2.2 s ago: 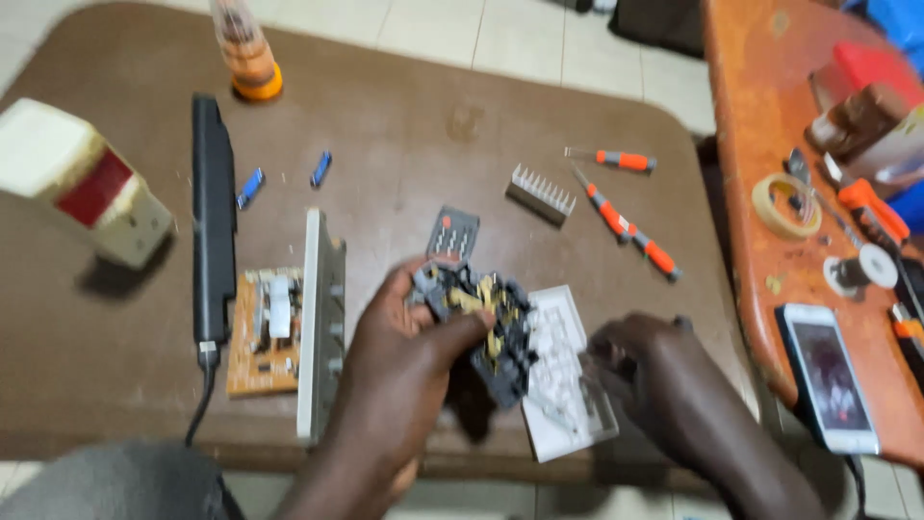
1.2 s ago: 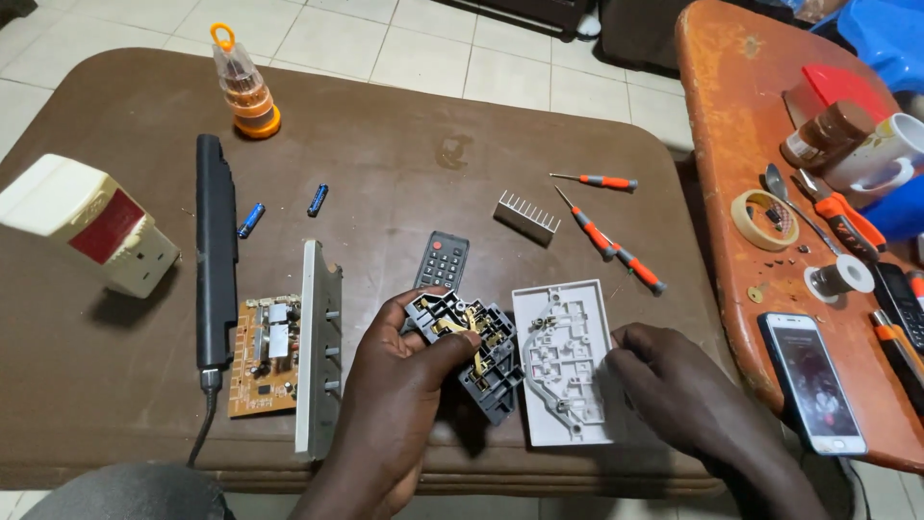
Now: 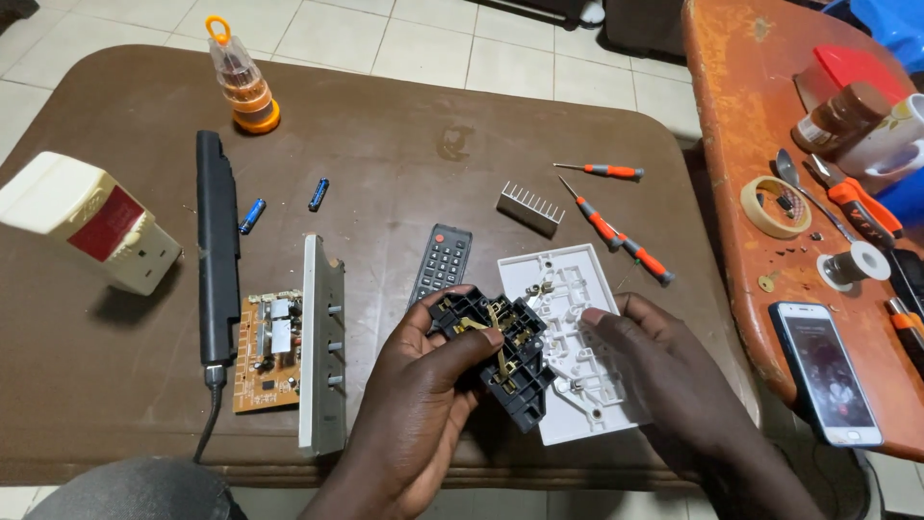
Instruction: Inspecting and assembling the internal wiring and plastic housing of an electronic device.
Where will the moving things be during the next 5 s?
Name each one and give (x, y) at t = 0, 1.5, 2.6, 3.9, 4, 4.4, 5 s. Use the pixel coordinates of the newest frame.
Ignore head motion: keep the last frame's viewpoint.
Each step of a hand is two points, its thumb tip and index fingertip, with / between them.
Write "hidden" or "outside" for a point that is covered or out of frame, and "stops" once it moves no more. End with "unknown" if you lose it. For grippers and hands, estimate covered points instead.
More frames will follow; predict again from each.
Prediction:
black socket mechanism with brass contacts: (497, 351) (489, 348) (464, 322) (505, 358) (507, 359) (503, 356) (427, 290)
white socket faceplate: (572, 342) (590, 311) (593, 311) (532, 318) (532, 319) (560, 320) (564, 321)
small white rocker switch: hidden hidden hidden (526, 328) (527, 327) (524, 324) (450, 253)
left hand: (492, 332)/(472, 286) (495, 334)/(471, 285) (470, 309)/(438, 262) (509, 347)/(483, 306) (509, 347)/(484, 305) (505, 341)/(477, 300) (431, 279)/(395, 233)
right hand: (588, 315)/(585, 327) (615, 306)/(600, 304) (619, 299)/(615, 294) (572, 344)/(574, 315) (572, 345)/(572, 310) (592, 313)/(605, 343) (583, 302)/(586, 326)

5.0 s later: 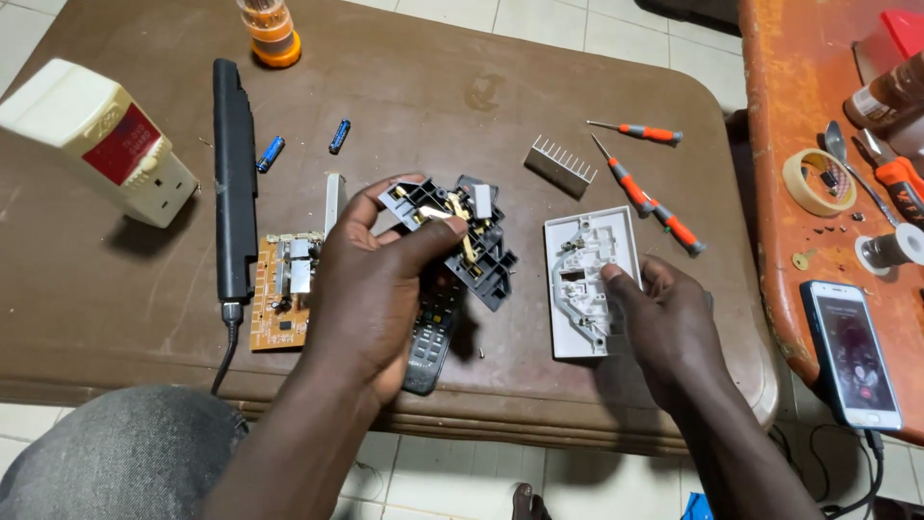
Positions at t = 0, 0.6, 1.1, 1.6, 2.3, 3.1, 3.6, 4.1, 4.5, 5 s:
black socket mechanism with brass contacts: (455, 238) (453, 239) (505, 284) (543, 322) (540, 321) (541, 317) (529, 305) (529, 305) (525, 300) (523, 282)
small white rocker switch: (482, 201) (480, 201) (535, 251) (563, 291) (568, 293) (577, 293) (570, 292) (571, 292) (580, 285) (656, 260)
left hand: (462, 226)/(423, 177) (456, 224)/(421, 174) (511, 268)/(484, 220) (548, 307)/(523, 257) (549, 309)/(525, 258) (548, 309)/(523, 256) (542, 307)/(524, 248) (542, 309)/(525, 250) (538, 298)/(512, 243) (532, 270)/(498, 204)
right hand: (611, 266)/(611, 291) (618, 281)/(627, 288) (609, 257)/(600, 259) (572, 292)/(564, 279) (576, 290)/(571, 286) (586, 288)/(581, 281) (580, 292)/(572, 276) (578, 293)/(572, 280) (596, 290)/(591, 273) (676, 265)/(658, 230)

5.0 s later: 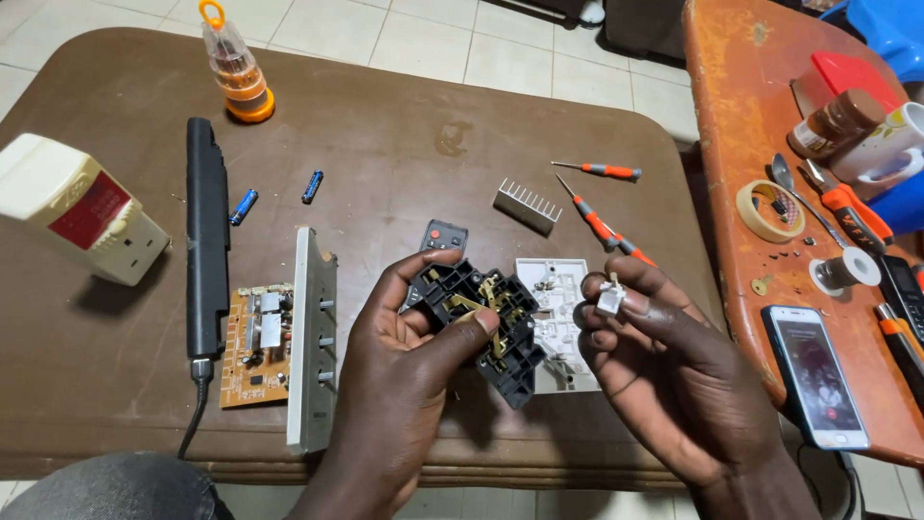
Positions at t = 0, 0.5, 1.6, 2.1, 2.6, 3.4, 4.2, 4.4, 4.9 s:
black socket mechanism with brass contacts: (485, 326) (495, 343) (497, 347) (468, 311) (472, 318) (476, 318) (483, 316) (482, 318) (484, 339)
small white rocker switch: (611, 299) (557, 314) (554, 321) (552, 316) (527, 332) (526, 327) stops
left hand: (492, 316)/(459, 252) (498, 332)/(484, 256) (495, 334)/(483, 257) (471, 306)/(439, 237) (489, 320)/(458, 254) (495, 332)/(479, 267) (496, 338)/(484, 273) (501, 337)/(482, 272) (495, 329)/(458, 268)
right hand: (629, 304)/(612, 270) (575, 322)/(557, 299) (559, 327)/(542, 310) (577, 324)/(560, 302) (548, 335)/(531, 317) (547, 333)/(531, 315) (546, 325)/(537, 317) (543, 323)/(534, 316) (535, 320)/(526, 318)

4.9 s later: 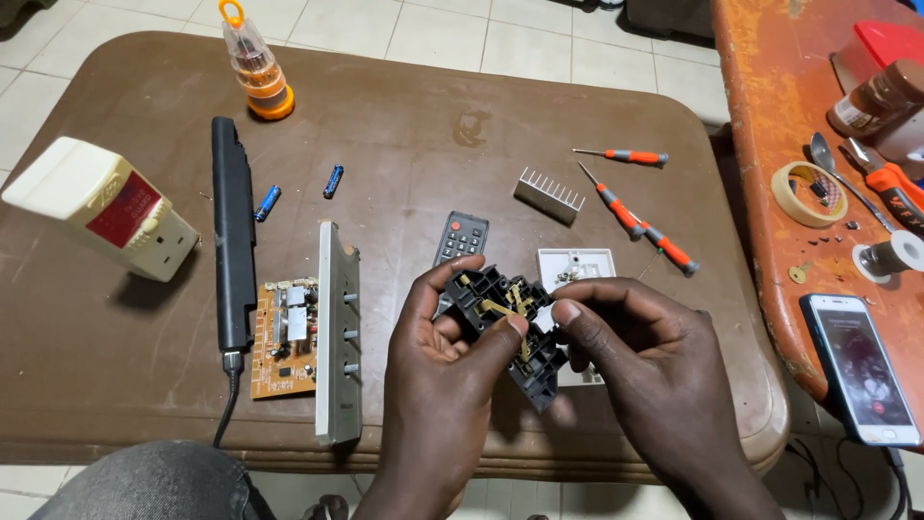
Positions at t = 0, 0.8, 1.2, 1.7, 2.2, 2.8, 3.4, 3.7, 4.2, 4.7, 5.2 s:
black socket mechanism with brass contacts: (510, 329) (481, 306) (476, 306) (477, 309) (476, 310) (495, 324) (520, 337) (533, 344) (537, 360) (532, 359) (530, 368)
small white rocker switch: (546, 316) (517, 290) (511, 286) (514, 289) (515, 292) (532, 303) (557, 319) (569, 331) (578, 350) (573, 350) (572, 367)
small white rocker switch: hidden hidden hidden hidden hidden (592, 300) (593, 308) (593, 313) (611, 316) (623, 301) (602, 314)
left hand: (521, 319)/(482, 257) (484, 293)/(451, 242) (476, 289)/(446, 238) (480, 291)/(448, 238) (478, 293)/(449, 240) (493, 301)/(467, 253) (519, 315)/(496, 266) (535, 327)/(511, 271) (543, 343)/(526, 293) (543, 337)/(526, 293) (540, 351)/(530, 304)
right hand: (562, 309)/(552, 307) (583, 326)/(583, 316) (589, 326)/(581, 310) (585, 319)/(571, 322) (592, 333)/(576, 326) (601, 305)/(596, 305) (576, 324)/(576, 324) (595, 328)/(592, 308) (627, 322)/(608, 296) (647, 311)/(618, 285) (617, 325)/(583, 289)

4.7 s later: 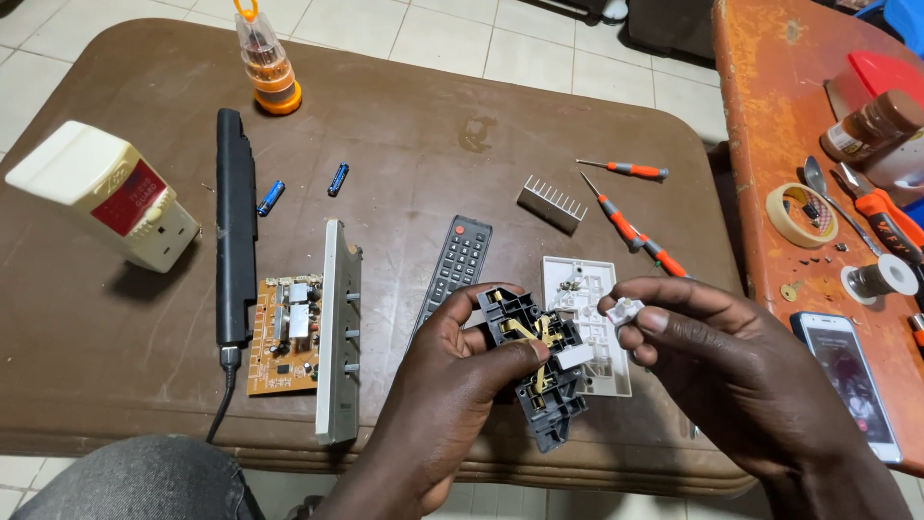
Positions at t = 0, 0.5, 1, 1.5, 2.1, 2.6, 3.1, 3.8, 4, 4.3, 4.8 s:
black socket mechanism with brass contacts: (534, 364) (533, 374) (531, 376) (532, 380) (534, 381) (531, 379) (534, 381) (537, 385) stops
small white rocker switch: (575, 357) (574, 374) (570, 381) (569, 384) (570, 385) (568, 382) (569, 384) (582, 389) (585, 391) (588, 390) (592, 383)
small white rocker switch: (624, 311) (602, 323) (590, 342) (578, 352) (575, 357) (581, 349) (577, 358) (571, 361) (570, 363) (572, 367) (577, 362)
left hand: (547, 343)/(530, 299) (543, 357)/(534, 310) (542, 360)/(539, 312) (541, 362)/(542, 312) (548, 365)/(548, 318) (543, 364)/(542, 313) (546, 365)/(543, 318) (550, 368)/(547, 324) (553, 370)/(554, 326) stops
right hand: (647, 322)/(619, 295) (617, 334)/(584, 297) (603, 351)/(576, 330) (589, 359)/(558, 340) (588, 364)/(560, 348) (593, 353)/(564, 342) (591, 367)/(557, 347) (589, 376)/(569, 370) (590, 375)/(573, 370) (592, 375)/(568, 367) (600, 365)/(576, 357)

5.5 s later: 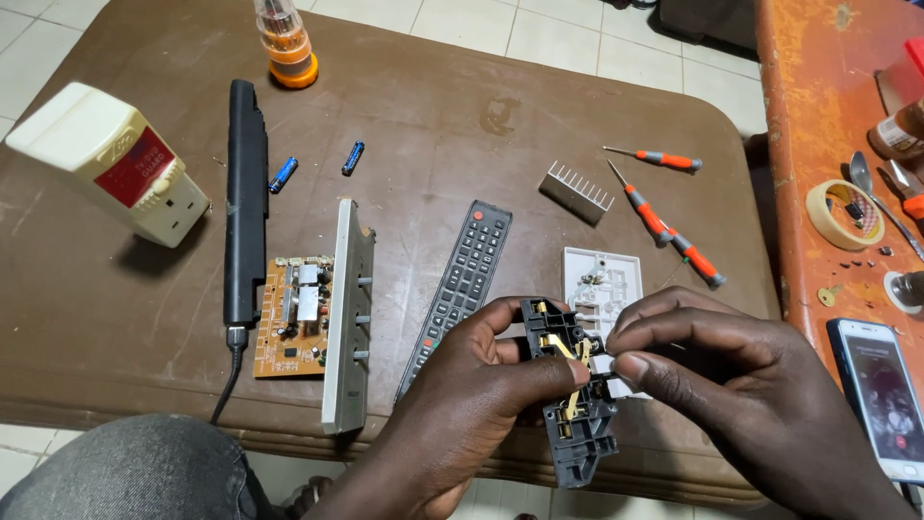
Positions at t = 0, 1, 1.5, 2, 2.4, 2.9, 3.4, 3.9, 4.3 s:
black socket mechanism with brass contacts: (572, 387) (549, 373) (548, 376) (548, 376) (546, 374) (547, 374) (547, 374) (519, 350) (509, 340)
small white rocker switch: (621, 387) (600, 365) (595, 372) (597, 368) (591, 364) (591, 363) (593, 362) (556, 336) (547, 327)
small white rocker switch: (602, 364) (593, 345) (593, 349) (594, 346) (591, 340) (591, 338) (593, 339) (550, 314) (539, 305)
left hand: (584, 366)/(579, 321) (574, 335)/(560, 305) (578, 340)/(556, 308) (578, 340)/(554, 304) (574, 332)/(558, 303) (575, 330)/(560, 298) (578, 335)/(558, 305) (542, 302)/(530, 280) (534, 297)/(524, 275)
right hand: (624, 366)/(606, 369) (614, 371)/(618, 369) (609, 380)/(623, 376) (613, 377)/(621, 375) (622, 382)/(620, 362) (618, 384)/(618, 364) (619, 386)/(619, 371) (645, 332)/(636, 325) (624, 309)/(617, 298)

